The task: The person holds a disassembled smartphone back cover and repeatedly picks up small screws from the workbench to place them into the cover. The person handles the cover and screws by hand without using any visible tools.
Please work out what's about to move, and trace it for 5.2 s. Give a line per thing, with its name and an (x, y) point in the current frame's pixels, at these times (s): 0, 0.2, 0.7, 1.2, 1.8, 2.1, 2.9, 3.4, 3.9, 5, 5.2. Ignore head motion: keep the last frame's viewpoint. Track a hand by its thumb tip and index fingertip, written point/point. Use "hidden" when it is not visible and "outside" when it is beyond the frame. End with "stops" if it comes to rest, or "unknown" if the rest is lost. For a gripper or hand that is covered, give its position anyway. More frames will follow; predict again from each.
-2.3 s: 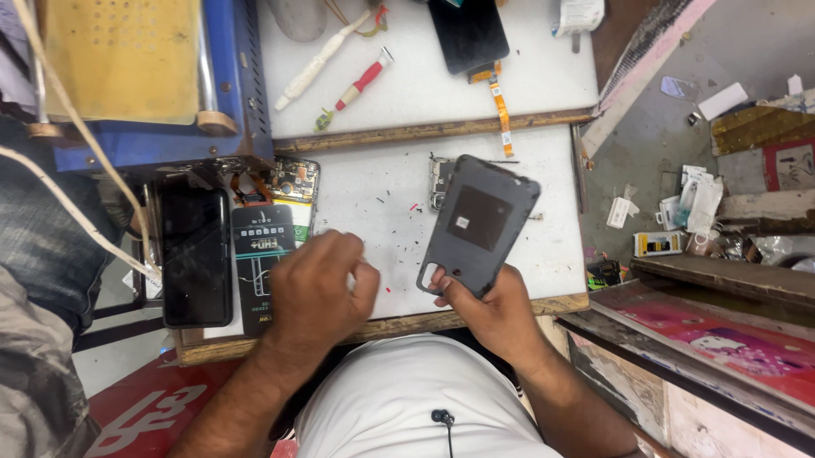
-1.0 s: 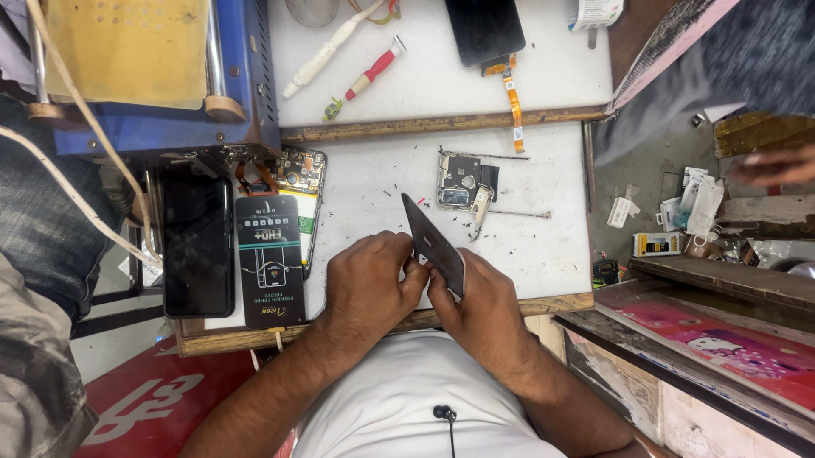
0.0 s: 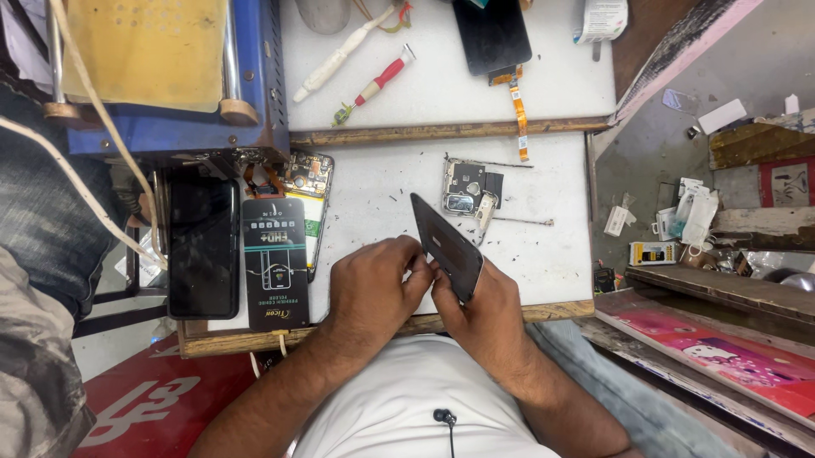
dark gray smartphone back cover: (447, 247) (439, 245) (488, 228) (481, 246) (483, 235) (484, 236) (477, 246) (468, 234) (462, 228) (372, 259) (381, 272)
left hand: (422, 260)/(415, 256) (420, 259)/(412, 252) (421, 269)/(429, 263) (422, 277)/(438, 268) (425, 269)/(437, 262) (425, 271)/(438, 263) (421, 273)/(436, 266) (420, 265)/(416, 254) (420, 272)/(413, 271) (408, 258)/(422, 233) (418, 266)/(431, 239)
right hand: (443, 275)/(441, 256) (442, 277)/(441, 262) (449, 277)/(441, 269) (448, 278)/(441, 273) (449, 272)/(442, 264) (449, 273)/(441, 266) (447, 275)/(439, 266) (447, 271)/(445, 258) (454, 255)/(455, 246) (435, 267)/(427, 251) (435, 268)/(425, 249)

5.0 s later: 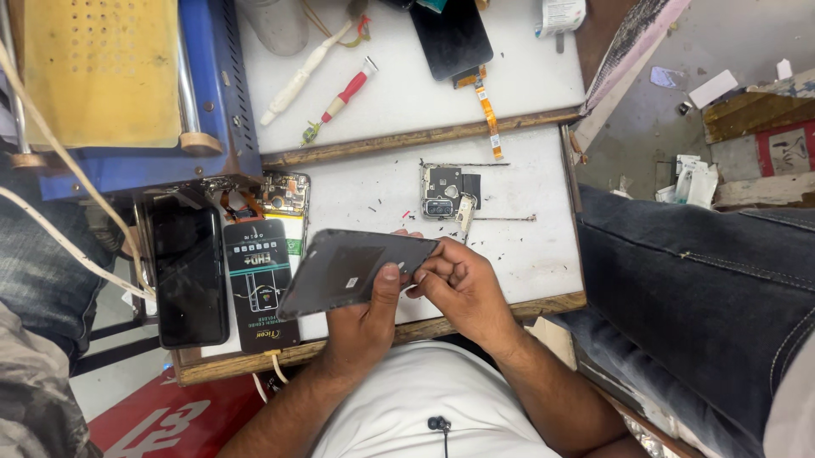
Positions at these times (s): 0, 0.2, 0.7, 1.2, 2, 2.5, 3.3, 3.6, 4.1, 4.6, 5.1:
dark gray smartphone back cover: (355, 271) (365, 284) (364, 267) (381, 211) (387, 179) (346, 195) (350, 269) (329, 269) (334, 286) (341, 285) (354, 292)
left hand: (388, 268)/(401, 241) (398, 274)/(411, 246) (392, 262)/(399, 236) (390, 227)/(408, 215) (390, 199)/(396, 171) outside (381, 267)/(396, 259) (365, 267)/(375, 253) (369, 280)/(384, 269) (375, 278)/(390, 267) (387, 285)/(403, 282)
right hand: (420, 273)/(411, 258) (420, 274)/(408, 256) (418, 267)/(411, 254) (435, 235)/(425, 219) (429, 181)/(424, 171) (376, 184)/(370, 172) (441, 256)/(416, 266) (425, 278)/(424, 275) (432, 270)/(430, 284) (434, 263)/(428, 276) (444, 254)/(432, 277)

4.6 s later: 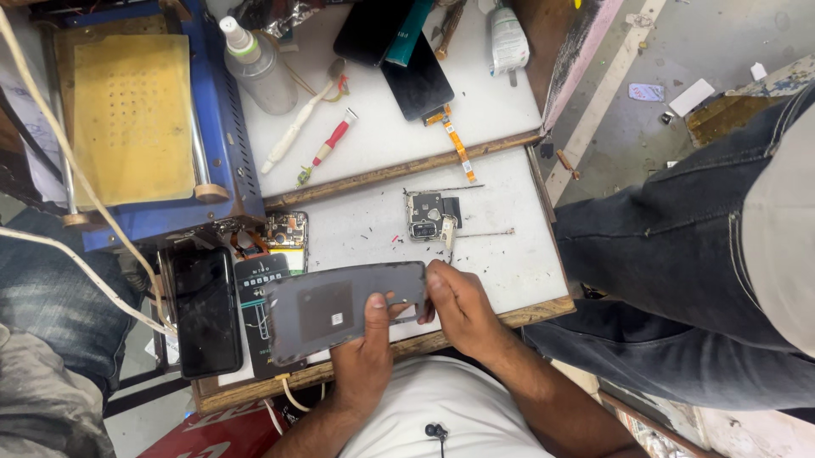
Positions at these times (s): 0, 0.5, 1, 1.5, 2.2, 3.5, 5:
dark gray smartphone back cover: (345, 308) (357, 314) (367, 325) (353, 317) (364, 324) (375, 309) (366, 321)
left hand: (375, 298)/(388, 288) (387, 305)/(402, 302) (402, 310)/(421, 317) (398, 302)/(407, 299) (408, 308)/(415, 304) (415, 312)/(411, 295) (401, 307)/(397, 295)
right hand: (428, 280)/(424, 293) (436, 272)/(428, 294) (439, 272)/(437, 291) (433, 294)/(431, 305) (443, 283)/(436, 299) (555, 253)/(553, 253) (424, 305)/(413, 304)

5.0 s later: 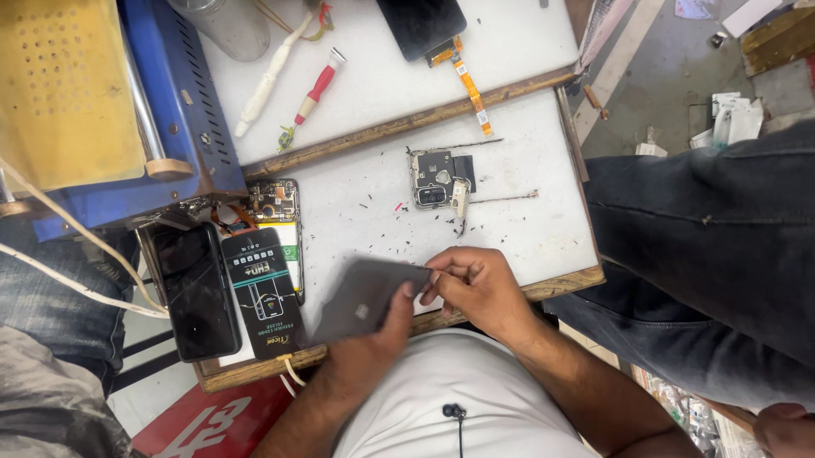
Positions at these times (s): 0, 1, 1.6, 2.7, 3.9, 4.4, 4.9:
dark gray smartphone back cover: (369, 299) (351, 258) (364, 263) stops
left hand: (407, 286)/(402, 272) (393, 272)/(392, 264) stops
right hand: (434, 276)/(422, 276) (431, 275)/(417, 261) (424, 272)/(408, 267) (417, 272)/(402, 268) (422, 273)/(405, 269) (422, 273)/(404, 269) (422, 280)/(407, 269)

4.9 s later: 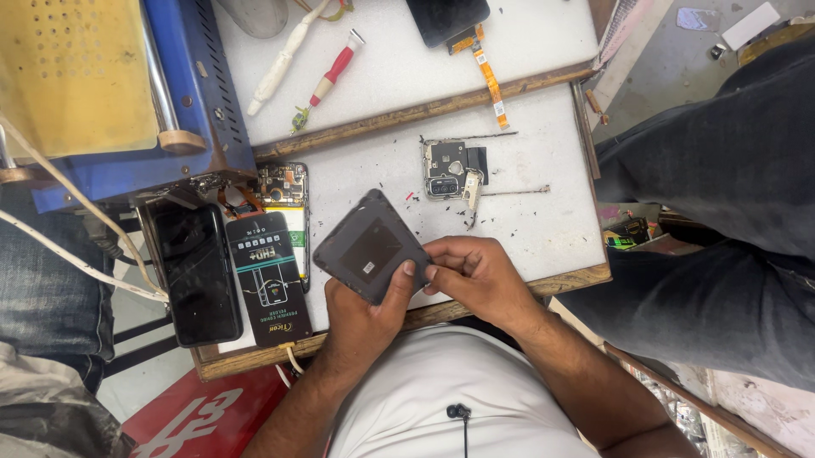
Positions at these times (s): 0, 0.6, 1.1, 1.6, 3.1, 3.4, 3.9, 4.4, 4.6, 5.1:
dark gray smartphone back cover: (371, 248) (376, 242) (375, 244) (339, 240) (347, 247) (363, 251) (380, 254) (399, 278) (407, 293) (402, 311)
left hand: (409, 265)/(409, 256) (405, 262)/(400, 252) (400, 265)/(393, 258) (382, 258)/(388, 267) (390, 265)/(394, 270) (403, 272)/(404, 260) (409, 278)/(408, 276) (396, 274)/(402, 257) (405, 285)/(403, 281) (407, 293)/(401, 291)
right hand: (432, 272)/(416, 260) (425, 271)/(417, 243) (431, 256)/(429, 244) (488, 274)/(484, 248) (443, 280)/(436, 255) (424, 264)/(418, 240) (433, 237)/(429, 218) (427, 233)/(418, 217) (418, 259)/(402, 233) (412, 269)/(397, 253)

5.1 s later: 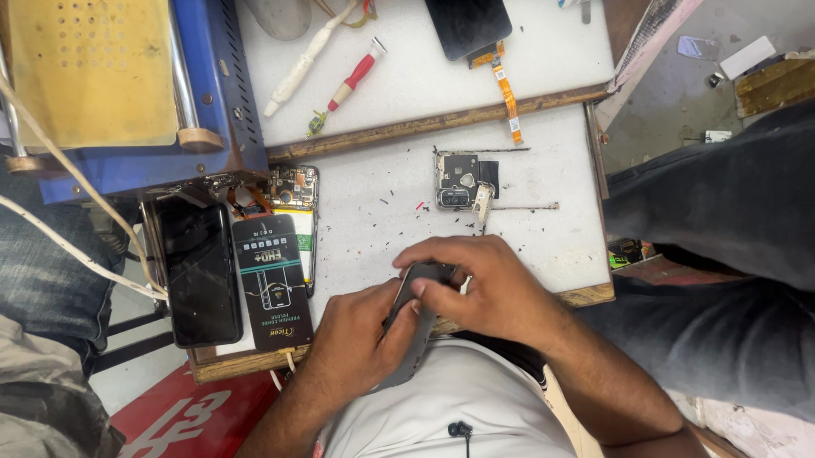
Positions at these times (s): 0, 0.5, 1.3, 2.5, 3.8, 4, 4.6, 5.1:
dark gray smartphone back cover: (410, 323) (394, 346) (402, 350) (386, 269) (387, 260) (389, 267) (379, 275) (384, 272)
left hand: (415, 306)/(408, 302) (408, 313)/(397, 321) (415, 319)/(400, 325) (405, 288)/(406, 290) (406, 285)/(407, 281) (407, 283)/(409, 281) (404, 296)/(408, 290) (406, 293)/(408, 286)
right hand: (423, 282)/(408, 265) (421, 293)/(407, 268) (423, 298)/(415, 276) (427, 260)/(416, 250) (432, 267)/(411, 259) (435, 267)/(413, 258) (441, 285)/(417, 267) (440, 281)/(415, 266)

